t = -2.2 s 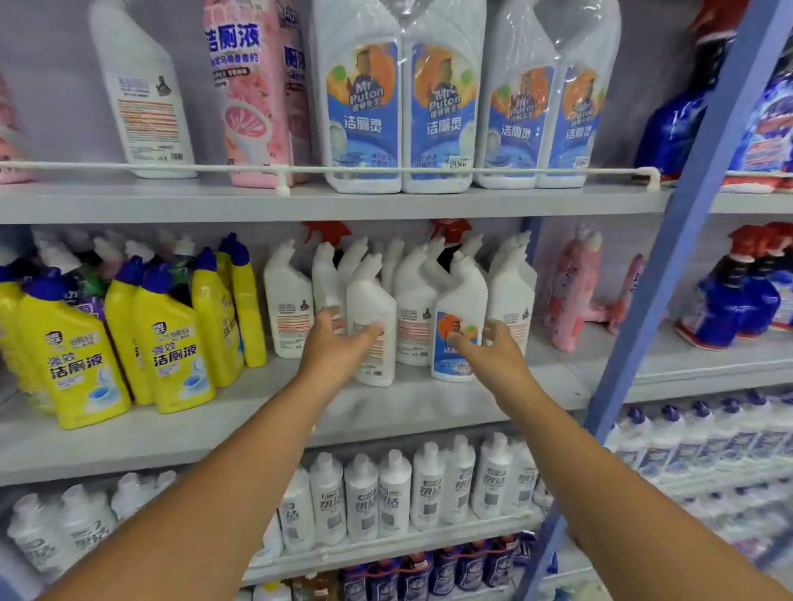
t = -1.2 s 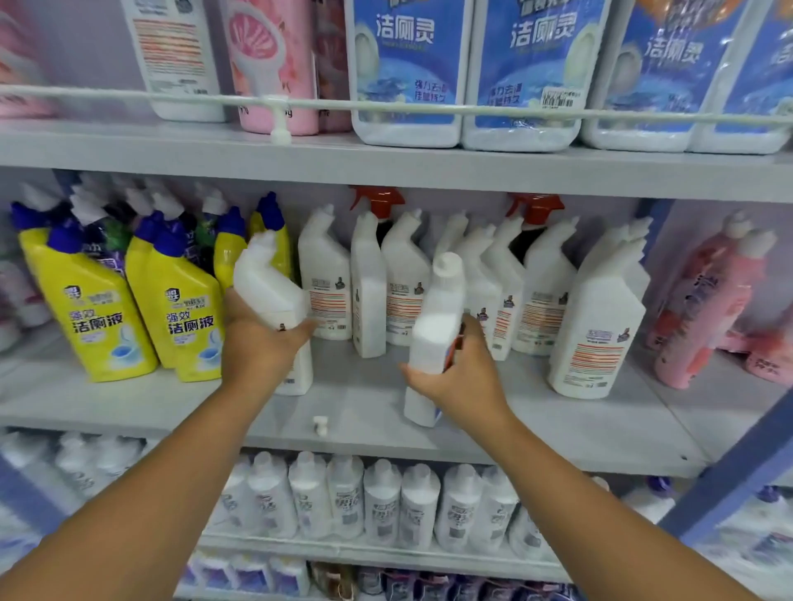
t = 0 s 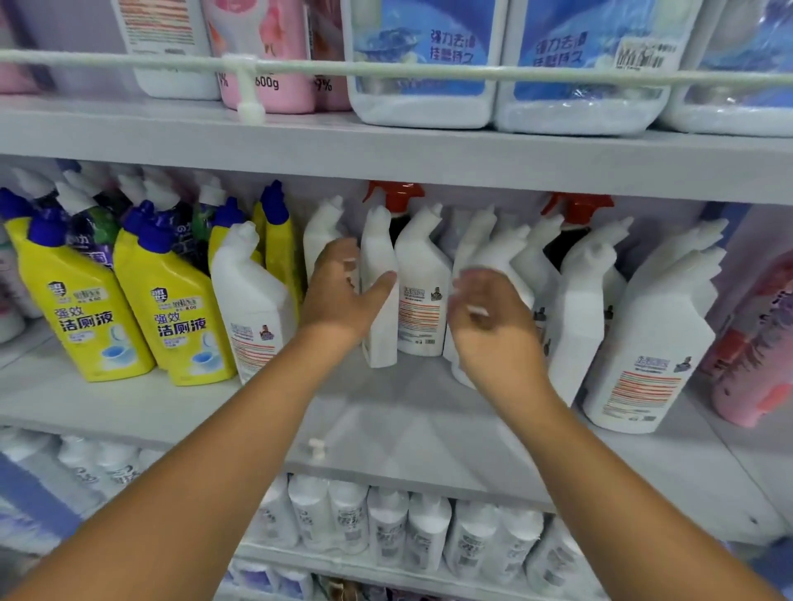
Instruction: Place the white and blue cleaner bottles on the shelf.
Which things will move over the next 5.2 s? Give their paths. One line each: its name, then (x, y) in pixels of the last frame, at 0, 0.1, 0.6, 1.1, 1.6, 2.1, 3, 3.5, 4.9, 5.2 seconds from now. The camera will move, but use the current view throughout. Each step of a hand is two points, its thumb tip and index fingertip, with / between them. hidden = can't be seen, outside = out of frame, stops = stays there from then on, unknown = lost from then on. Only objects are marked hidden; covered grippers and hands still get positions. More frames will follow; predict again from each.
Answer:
white cleaner bottle with blue label: (576, 328) (576, 328) (576, 328) (576, 328) (576, 328) (576, 328) (576, 328) (574, 331) (452, 315) (452, 315)
white angled-neck cleaner bottle: (379, 288) (379, 287) (356, 309) (306, 328) (291, 320) stops
white angled-neck cleaner bottle: (423, 285) (423, 285) (398, 282) (471, 331) (490, 338) (498, 339) (413, 288) (368, 290) stops
white angled-neck cleaner bottle: (540, 273) (540, 273) (540, 273) (540, 273) (540, 273) (540, 273) (540, 273) (540, 273) (521, 291) (492, 287)
blue spray bottle with red trigger: (396, 213) (396, 213) (396, 213) (396, 213) (395, 263) (402, 272) (386, 351) (406, 352) (411, 356) (416, 355)
left hand: (392, 273)/(365, 244) (398, 253)/(375, 221) (364, 265)/(351, 250) (299, 261)/(288, 250) (409, 247)/(403, 248) (414, 250)/(398, 240) (414, 331)/(384, 301) (437, 332)/(408, 311) (438, 339)/(404, 318) (445, 338)/(411, 318)
right hand: (454, 302)/(455, 279) (431, 265)/(435, 240) (380, 265)/(387, 253) (466, 293)/(481, 297) (489, 316)/(515, 281) (493, 334)/(524, 296) (401, 309)/(407, 280) (537, 333)/(597, 296) (514, 294)/(526, 283) (496, 288)/(498, 286)

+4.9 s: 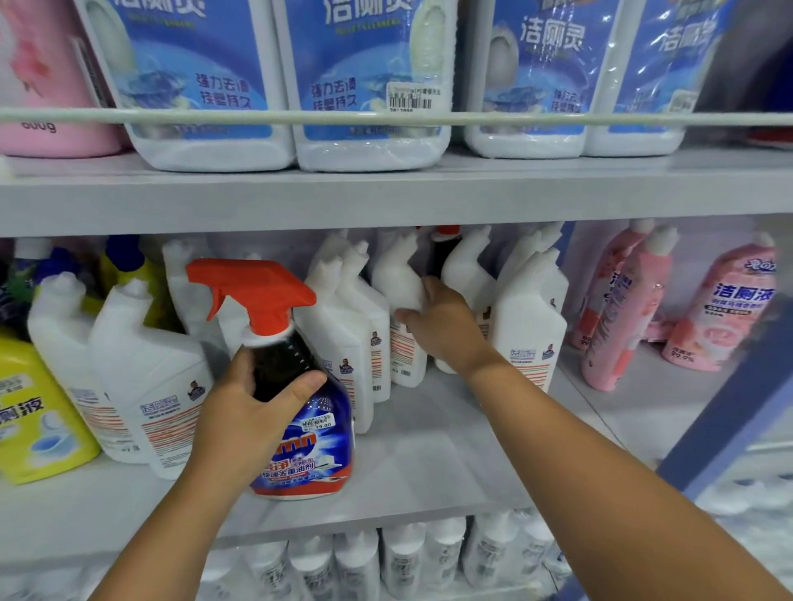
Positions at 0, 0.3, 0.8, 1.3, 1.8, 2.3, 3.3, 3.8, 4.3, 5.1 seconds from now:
white angled-neck cleaner bottle: (400, 307) (371, 307) (355, 270) (355, 270) (355, 270) (355, 270) hidden hidden hidden hidden
white angled-neck cleaner bottle: (468, 283) (468, 283) (450, 303) (384, 341) stops
blue spray bottle with red trigger: (295, 394) (299, 392) (303, 393) (304, 392) (304, 393) (303, 394) (329, 458) (506, 556) outside outside
blue spray bottle with red trigger: (442, 252) (442, 252) (442, 252) (442, 252) (437, 298) (428, 318) (501, 433) (766, 578) outside outside
left hand: (315, 373)/(282, 355) (321, 371)/(289, 353) (325, 373)/(294, 355) (327, 371)/(295, 355) (327, 367)/(291, 354) (327, 366)/(292, 349) (351, 432)/(336, 414) (545, 526)/(527, 494) outside outside
right hand: (399, 309)/(410, 296) (382, 306)/(385, 303) (430, 268)/(453, 263) (366, 298)/(378, 294) (430, 257)/(452, 246) (415, 285)/(450, 279) (497, 418)/(507, 402) (778, 537)/outside outside outside

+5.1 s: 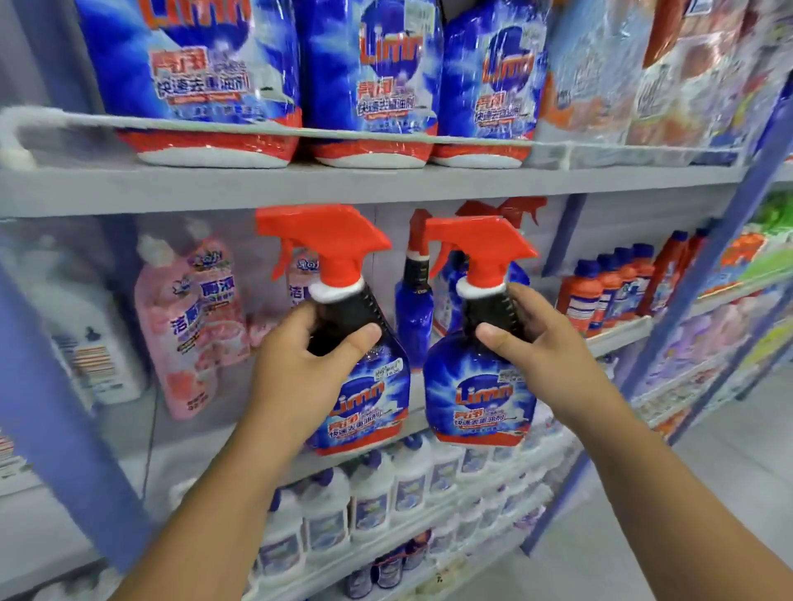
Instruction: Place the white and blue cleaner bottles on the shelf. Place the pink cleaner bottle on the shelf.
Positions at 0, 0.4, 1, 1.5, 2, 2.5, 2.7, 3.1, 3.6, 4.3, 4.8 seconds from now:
blue spray bottle with red trigger: (353, 349) (366, 330) (382, 336) (402, 331) stops
blue spray bottle with red trigger: (481, 347) (475, 302) (481, 303) stops
pink cleaner bottle: (176, 332) (176, 332) (176, 332) (176, 332) (171, 318) (201, 315) (224, 318) (172, 450) outside outside outside
pink cleaner bottle: (304, 279) (304, 279) (304, 279) (304, 279) (317, 298) (311, 311) (319, 322) (328, 373) (66, 533) outside outside
left hand: (368, 330)/(358, 318) (385, 308)/(373, 299) (406, 319)/(402, 301) (376, 314)/(354, 303) (201, 303)/(160, 299) (223, 327)/(194, 328) (247, 331)/(215, 325) (215, 465)/(179, 442) outside outside outside
right hand: (478, 327)/(484, 284) (477, 292)/(477, 253) (481, 291)/(482, 261) (502, 286)/(508, 272) (301, 283)/(330, 254) (285, 301)/(307, 280) (292, 304)/(314, 283) (304, 361)/(318, 326) outside outside outside

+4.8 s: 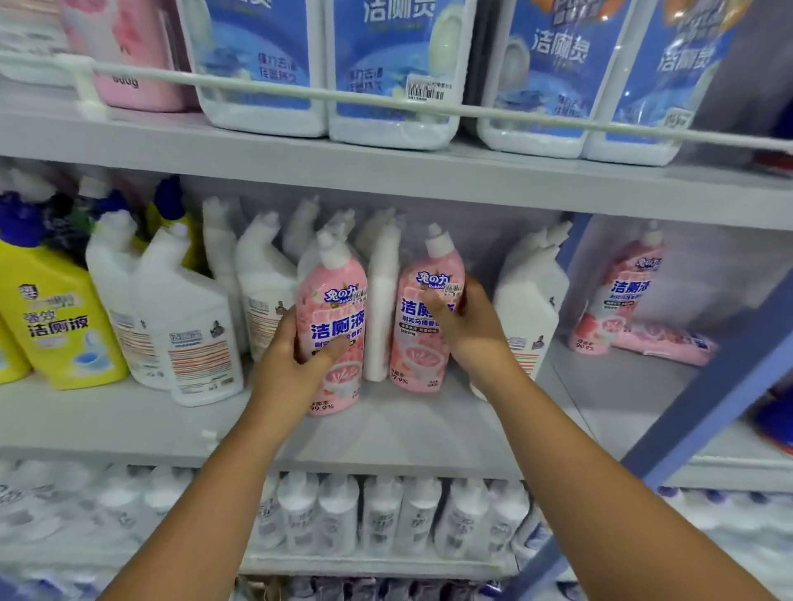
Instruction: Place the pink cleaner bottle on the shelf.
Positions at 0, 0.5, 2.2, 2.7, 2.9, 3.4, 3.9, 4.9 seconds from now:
pink cleaner bottle: (426, 313) (435, 329) stops
pink cleaner bottle: (619, 292) (619, 292) (619, 292) (622, 290) (610, 290) (617, 286) (661, 317) (645, 504)
pink cleaner bottle: (663, 342) (663, 342) (663, 342) (683, 333) (692, 329) (716, 319) (775, 353) (770, 503)
left hand: (347, 339)/(325, 309) (384, 377)/(329, 342) (700, 325)/(676, 309) (648, 300)/(626, 288) (635, 300)/(606, 285) (634, 307)/(620, 301) (681, 343)/(655, 329) (662, 533)/(641, 499)
right hand: (420, 290)/(433, 278) (471, 352)/(490, 328) (699, 316)/(668, 336) unknown

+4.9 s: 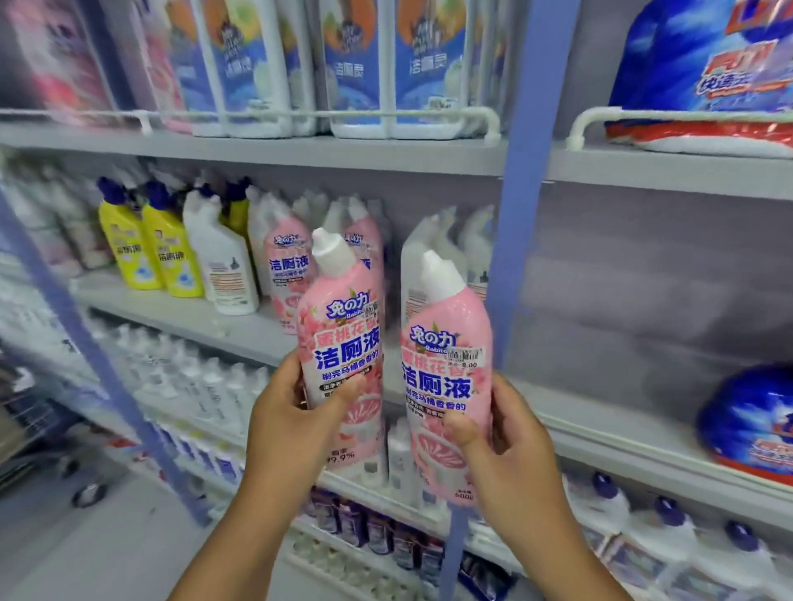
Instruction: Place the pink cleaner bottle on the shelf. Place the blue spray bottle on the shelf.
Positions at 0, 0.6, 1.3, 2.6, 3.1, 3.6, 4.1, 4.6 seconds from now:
blue spray bottle with red trigger: (756, 415) (756, 415) (756, 415) (756, 415) (778, 388) (681, 346) (632, 343) (681, 368)
blue spray bottle with red trigger: outside outside outside outside outside outside (767, 364) (778, 370)
pink cleaner bottle: (343, 353) (291, 282) (306, 276) hidden hidden hidden hidden hidden
pink cleaner bottle: (446, 382) (362, 296) (364, 285) hidden hidden hidden hidden hidden
left hand: (362, 382)/(345, 352) (303, 304)/(293, 288) (303, 310)/(287, 287) outside outside (737, 321)/(757, 298) (653, 317)/(646, 292) outside
right hand: (446, 418)/(455, 372) (363, 318)/(368, 294) (366, 314)/(394, 298) outside outside outside (788, 348)/(792, 321) outside

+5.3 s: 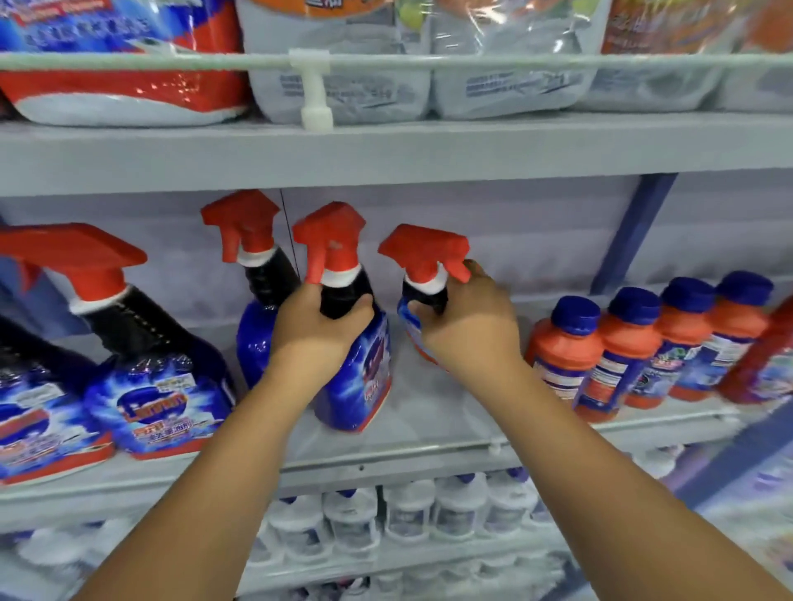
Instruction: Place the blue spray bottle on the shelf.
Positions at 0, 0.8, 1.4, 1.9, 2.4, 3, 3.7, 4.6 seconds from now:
blue spray bottle with red trigger: (146, 362) (146, 362) (146, 362) (146, 362) (146, 362) (146, 362) (85, 362) (75, 377)
blue spray bottle with red trigger: (264, 304) (264, 304) (264, 304) (264, 304) (264, 304) (264, 304) (235, 332) (209, 363)
blue spray bottle with red trigger: (347, 332) (336, 342) (345, 349) (361, 354) (359, 352) (350, 350) stops
blue spray bottle with red trigger: (428, 304) (436, 344) (474, 344) stops
left hand: (365, 296)/(356, 285) (337, 318)/(335, 293) (337, 324)/(343, 300) (356, 333)/(360, 306) (347, 338)/(354, 301) (132, 336)/(78, 325) (92, 343)/(73, 306) (91, 363)/(74, 332)
right hand: (419, 300)/(432, 275) (412, 312)/(447, 290) (457, 319)/(483, 302) (456, 321)/(485, 300) (455, 321)/(485, 304) (266, 378)/(260, 358) (215, 300)/(241, 280) (174, 331)/(224, 312)

